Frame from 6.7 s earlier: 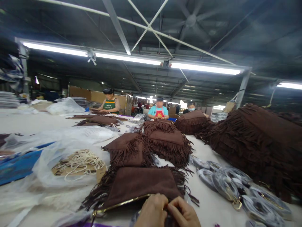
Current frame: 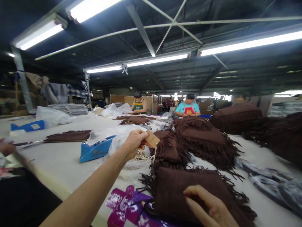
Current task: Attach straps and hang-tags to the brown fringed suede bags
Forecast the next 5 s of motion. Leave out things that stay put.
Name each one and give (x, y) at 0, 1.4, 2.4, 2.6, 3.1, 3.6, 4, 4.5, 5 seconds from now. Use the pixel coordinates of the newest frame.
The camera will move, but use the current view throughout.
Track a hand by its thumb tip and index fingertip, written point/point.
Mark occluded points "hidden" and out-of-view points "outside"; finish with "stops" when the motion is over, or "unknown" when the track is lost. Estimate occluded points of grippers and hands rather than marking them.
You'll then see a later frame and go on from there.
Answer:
kraft hang-tag with white string: (152, 140) (178, 200) (180, 190) (184, 190) (199, 210) (218, 224) (229, 223) outside outside
kraft hang-tag with white string: hidden hidden (151, 179) (154, 179) (164, 188) (162, 191) (158, 188) (135, 151) hidden
left hand: (150, 134)/(147, 135) (176, 200)/(174, 206) (120, 173)/(116, 176) (117, 177)/(113, 185) (173, 191)/(175, 190) (164, 194)/(173, 187) (158, 188)/(161, 190) (132, 151)/(136, 151) (211, 220)/(208, 220)
right hand: (184, 197)/(181, 202) (179, 171)/(179, 171) (182, 173)/(183, 172) (183, 174)/(184, 172) (193, 179)/(188, 179) (211, 190)/(203, 188) (221, 187)/(214, 185) (221, 193)/(216, 191) (220, 201)/(209, 196)

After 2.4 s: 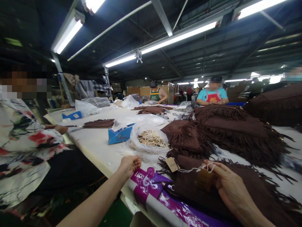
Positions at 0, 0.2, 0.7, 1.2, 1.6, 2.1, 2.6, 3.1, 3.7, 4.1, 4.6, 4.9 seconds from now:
kraft hang-tag with white string: (204, 179) (209, 180) (232, 203) (260, 224) (277, 226) outside outside outside outside outside outside hidden
kraft hang-tag with white string: (171, 165) (175, 165) (187, 174) (184, 177) (178, 174) (154, 138) hidden hidden hidden hidden hidden hidden
left hand: (141, 156)/(138, 158) (139, 159)/(136, 165) (198, 179)/(200, 178) (186, 180)/(196, 176) (179, 174)/(182, 176) (152, 137)/(155, 138) (246, 217)/(242, 216) (276, 214)/(270, 226) (251, 192)/(246, 194) (245, 190)/(243, 199) outside outside
right hand: (208, 163)/(208, 162) (209, 164)/(210, 163) (225, 170)/(217, 170) (251, 186)/(237, 182) (267, 185)/(254, 181) (266, 191)/(256, 189) (265, 200)/(246, 192) (278, 213)/(258, 197) outside outside outside unknown

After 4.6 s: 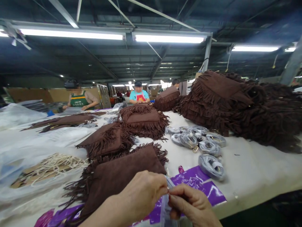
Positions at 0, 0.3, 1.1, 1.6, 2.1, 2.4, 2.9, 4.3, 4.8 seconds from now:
long plastic-sleeved bag strap: (165, 208) (171, 199) (174, 186) hidden hidden hidden hidden (171, 187) (171, 187)
kraft hang-tag with white string: (174, 211) (186, 215) (171, 195) (172, 189) (173, 189) (174, 189) (175, 189) (162, 194) (163, 189)
left hand: (163, 184)/(161, 192) (168, 166)/(163, 168) (168, 177)/(171, 178) (167, 177)/(171, 173) (167, 176)/(171, 174) (167, 177)/(171, 176) (168, 179)/(171, 173) (164, 171)/(168, 171) unknown
right hand: (169, 195)/(168, 199) (189, 179)/(188, 183) (171, 160)/(172, 166) (173, 167)/(173, 173) (173, 168)/(171, 173) (172, 171)/(171, 176) (171, 166)/(171, 173) (172, 169)/(169, 171) unknown

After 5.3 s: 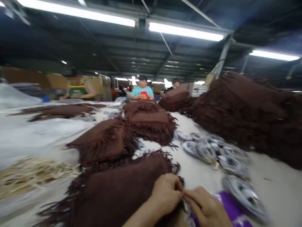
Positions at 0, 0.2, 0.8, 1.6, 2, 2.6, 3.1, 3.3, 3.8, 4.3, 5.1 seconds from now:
kraft hang-tag with white string: (180, 219) hidden hidden hidden (179, 223) outside outside outside outside outside outside
left hand: (181, 200)/(185, 197) (176, 198)/(182, 198) (178, 197)/(183, 201) (177, 199)/(181, 203) (178, 195)/(184, 200) (183, 194)/(188, 196) (181, 189)/(184, 192) (181, 188)/(183, 191) (180, 187)/(182, 191) (180, 188)/(182, 191) (181, 181)/(179, 175)
right hand: (190, 201)/(183, 201) (191, 200)/(189, 202) (188, 202)/(187, 199) (191, 199)/(184, 201) (196, 186)/(194, 188) (194, 179)/(193, 181) (191, 186)/(188, 180) (186, 187)/(186, 178) (188, 190)/(187, 177) (189, 189)/(187, 177) outside

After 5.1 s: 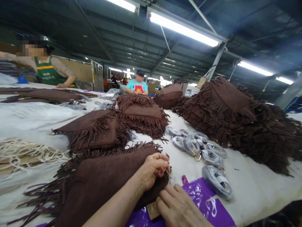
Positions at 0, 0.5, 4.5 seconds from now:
brown fringed suede bag: (111, 183) (111, 183) (95, 133)
kraft hang-tag with white string: (154, 209) (173, 175) hidden
left hand: (168, 164)/(167, 160) (168, 162)/(166, 159) (106, 121)/(98, 120)
right hand: (161, 202)/(161, 208) (180, 181)/(173, 179) unknown

